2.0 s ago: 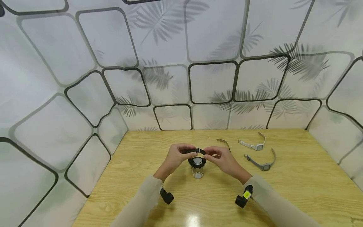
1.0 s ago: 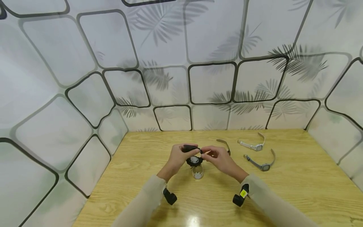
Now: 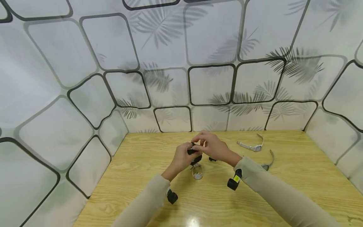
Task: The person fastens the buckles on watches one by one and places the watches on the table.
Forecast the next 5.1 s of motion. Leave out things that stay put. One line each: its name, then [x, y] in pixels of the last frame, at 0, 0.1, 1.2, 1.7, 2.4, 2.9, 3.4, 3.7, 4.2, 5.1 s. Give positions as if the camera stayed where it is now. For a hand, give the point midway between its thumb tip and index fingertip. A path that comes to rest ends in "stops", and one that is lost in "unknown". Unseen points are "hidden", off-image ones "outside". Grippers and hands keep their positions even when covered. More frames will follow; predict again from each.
right hand: [192, 145] [192, 145] [205, 137] [207, 137] [204, 140] [202, 145] [204, 144] [205, 144] [204, 145] [200, 154]

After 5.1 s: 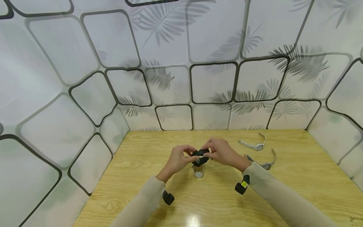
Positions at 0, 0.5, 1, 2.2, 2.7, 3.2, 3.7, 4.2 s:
chunky black sports watch: [200, 158] [200, 160] [199, 161] [200, 163] [201, 162] [200, 161] [197, 156] [194, 153]
left hand: [198, 154] [199, 156] [196, 154] [199, 155] [198, 154] [197, 156] [194, 153] [192, 149]

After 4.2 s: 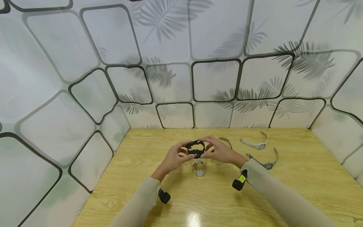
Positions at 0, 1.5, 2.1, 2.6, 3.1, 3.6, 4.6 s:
chunky black sports watch: [196, 152] [190, 148] [189, 148] [190, 150] stops
slim black watch with thin strap: [228, 142] [228, 142] [228, 142] [228, 142] [228, 142] [228, 142] [239, 158]
left hand: [193, 148] [188, 147] [187, 146] [187, 147] [189, 140] [205, 144] [225, 153]
right hand: [199, 147] [193, 146] [192, 146] [193, 146] [205, 141] [221, 140] [229, 143]

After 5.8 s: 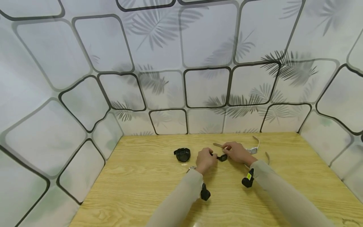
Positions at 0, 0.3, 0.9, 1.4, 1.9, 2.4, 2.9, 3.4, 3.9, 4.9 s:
slim black watch with thin strap: [223, 158] [223, 159] [221, 159] [221, 153] [219, 154] [218, 155] [218, 157] [217, 157] [217, 157] [211, 163]
left hand: [215, 153] [215, 154] [213, 152] [212, 145] [212, 144] [208, 142] [204, 141] [206, 144] [206, 145] [207, 149]

